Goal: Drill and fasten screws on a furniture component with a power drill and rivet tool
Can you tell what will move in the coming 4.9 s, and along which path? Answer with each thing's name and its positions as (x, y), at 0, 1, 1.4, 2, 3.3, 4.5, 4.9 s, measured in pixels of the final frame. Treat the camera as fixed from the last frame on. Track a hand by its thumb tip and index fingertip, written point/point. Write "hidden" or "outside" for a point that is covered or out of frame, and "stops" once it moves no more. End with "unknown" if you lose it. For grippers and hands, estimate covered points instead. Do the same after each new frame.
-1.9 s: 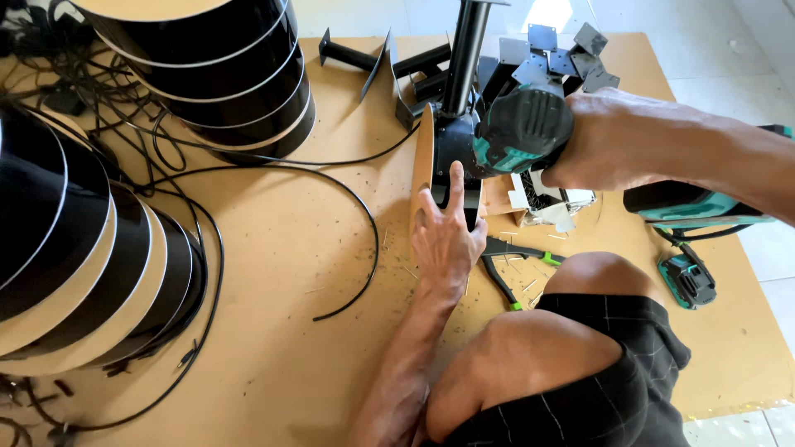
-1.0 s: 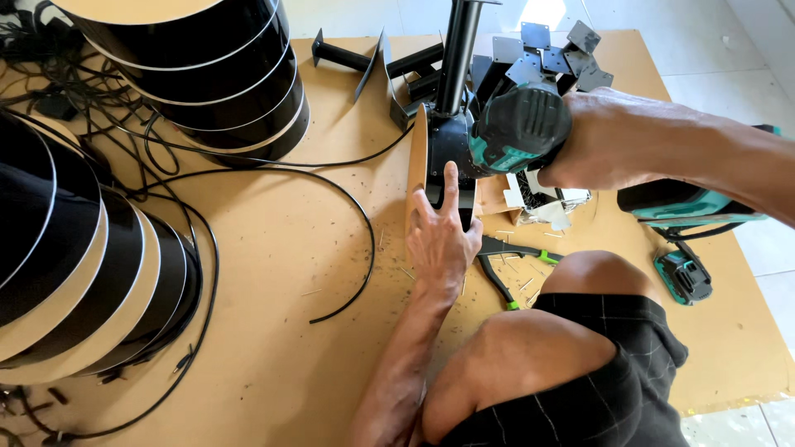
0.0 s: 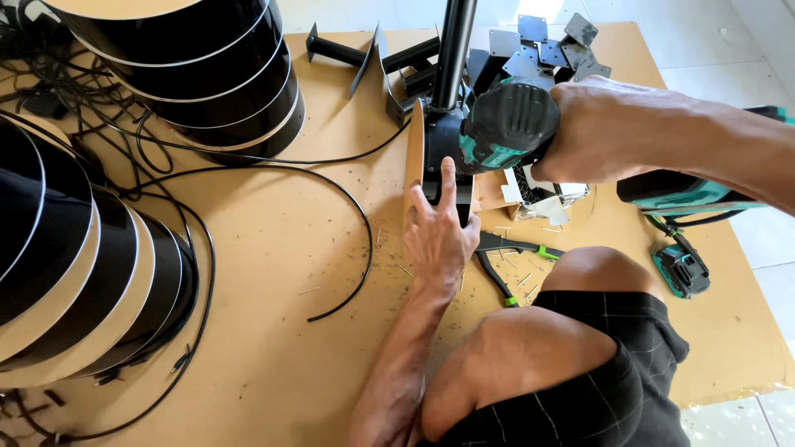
right hand: (542, 174)/(561, 156) (526, 168)/(560, 169) (543, 172)/(561, 159) stops

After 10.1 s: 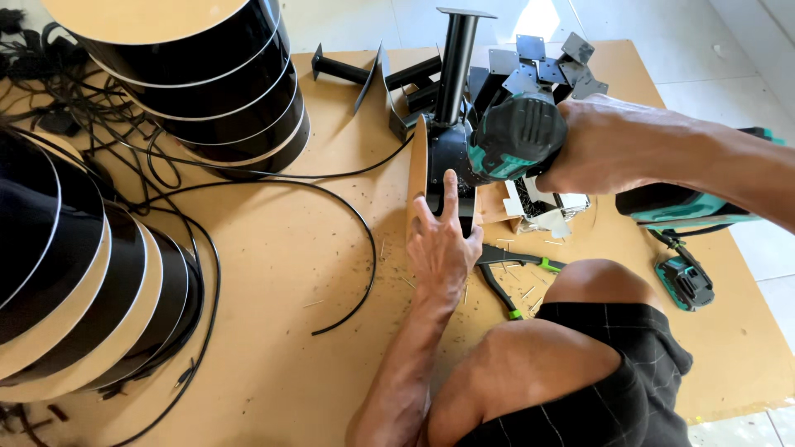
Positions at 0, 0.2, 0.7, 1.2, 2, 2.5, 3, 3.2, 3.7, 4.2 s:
teal and black cordless drill: (519, 139) (518, 140) (519, 139) (516, 136) (517, 136) (496, 144) (706, 153) (686, 200) (660, 211) (662, 200)
round black and tan panel with metal leg: (445, 168) (444, 168) (444, 169) (444, 167) (445, 167) (445, 170) (447, 169) (449, 169) (445, 197) (445, 205)
left hand: (481, 225)/(450, 173) (481, 224)/(448, 173) (482, 226)/(449, 174) (480, 226)/(448, 173) (481, 224)/(450, 172) (479, 231)/(451, 176) (481, 225)/(437, 173) (477, 230)/(430, 180) (468, 265)/(425, 228) (469, 270)/(426, 235)
right hand: (549, 184)/(563, 170) (545, 186)/(555, 172) (547, 186)/(560, 167) (547, 184)/(563, 171) (548, 182)/(569, 164) (538, 198)/(550, 181) (672, 215)/(679, 213) (632, 232)/(639, 221) (604, 226)/(619, 228) (608, 214)/(635, 219)

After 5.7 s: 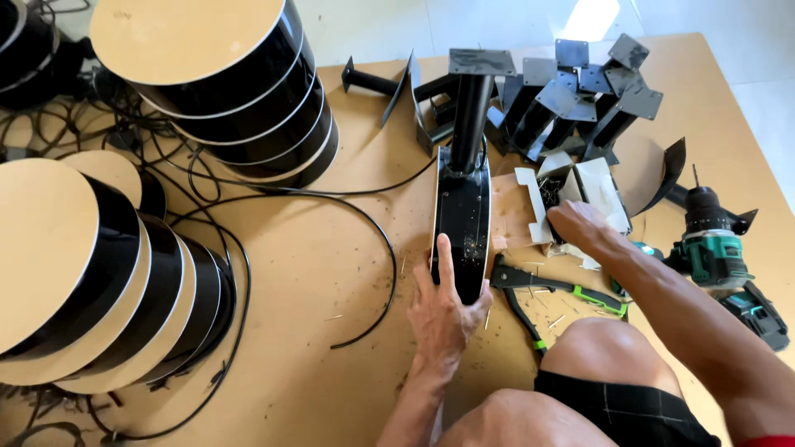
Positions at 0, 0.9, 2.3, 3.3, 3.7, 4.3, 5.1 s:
black and green hand rivet tool: (535, 288) (535, 288) (535, 288) (584, 275) (600, 268) (593, 265) (592, 264)
left hand: (483, 286)/(442, 238) (485, 281)/(425, 236) (483, 277)/(442, 230) (487, 271)/(464, 223) (491, 269)/(465, 218) stops
right hand: (557, 216)/(555, 223) (511, 281)/(502, 284) (493, 234)/(468, 220) (560, 290)/(542, 241) (539, 248)/(566, 249) stops

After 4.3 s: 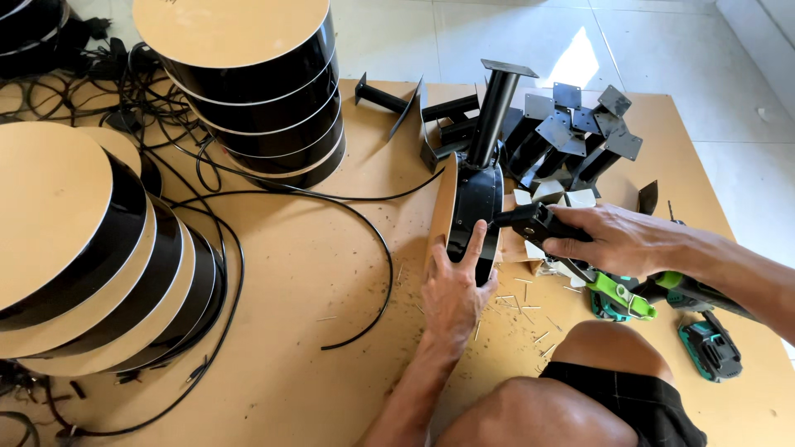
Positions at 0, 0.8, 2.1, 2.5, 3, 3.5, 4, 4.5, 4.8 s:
black and green hand rivet tool: (606, 262) (599, 261) (589, 264) (589, 263) (571, 266) (592, 264) (594, 271) (601, 277) (603, 274)
right hand: (542, 245)/(569, 248) (546, 248)/(569, 250) (536, 242)/(555, 251) (539, 244)/(563, 247) (536, 240)/(562, 251) (529, 241)/(556, 248) (545, 268)/(567, 267) (543, 263)/(568, 269) (537, 259)/(573, 266)

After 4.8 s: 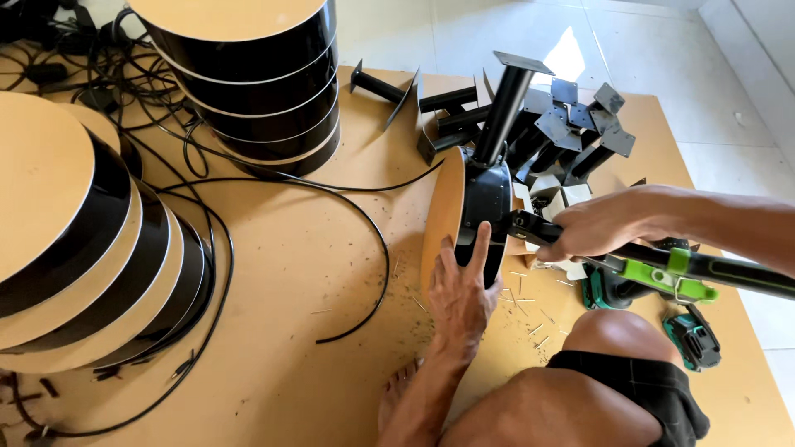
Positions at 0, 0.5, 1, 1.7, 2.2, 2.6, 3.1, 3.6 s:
black and green hand rivet tool: (627, 261) (621, 270) (609, 272) (624, 274) (613, 274) (607, 263) (608, 274) (611, 266)
left hand: (490, 271)/(486, 225) (491, 272)/(483, 224) (488, 270)/(485, 225) (489, 269)/(485, 223) (506, 274)/(489, 235) (654, 287)/(618, 303) (656, 315)/(619, 297) (499, 250)/(475, 203)
right hand: (541, 250)/(576, 257) (530, 259)/(570, 261) (536, 266)/(560, 269) (534, 271)/(551, 267) (534, 265)/(554, 265) (532, 253)/(547, 245) (546, 279)/(570, 275) (546, 280)/(571, 278)

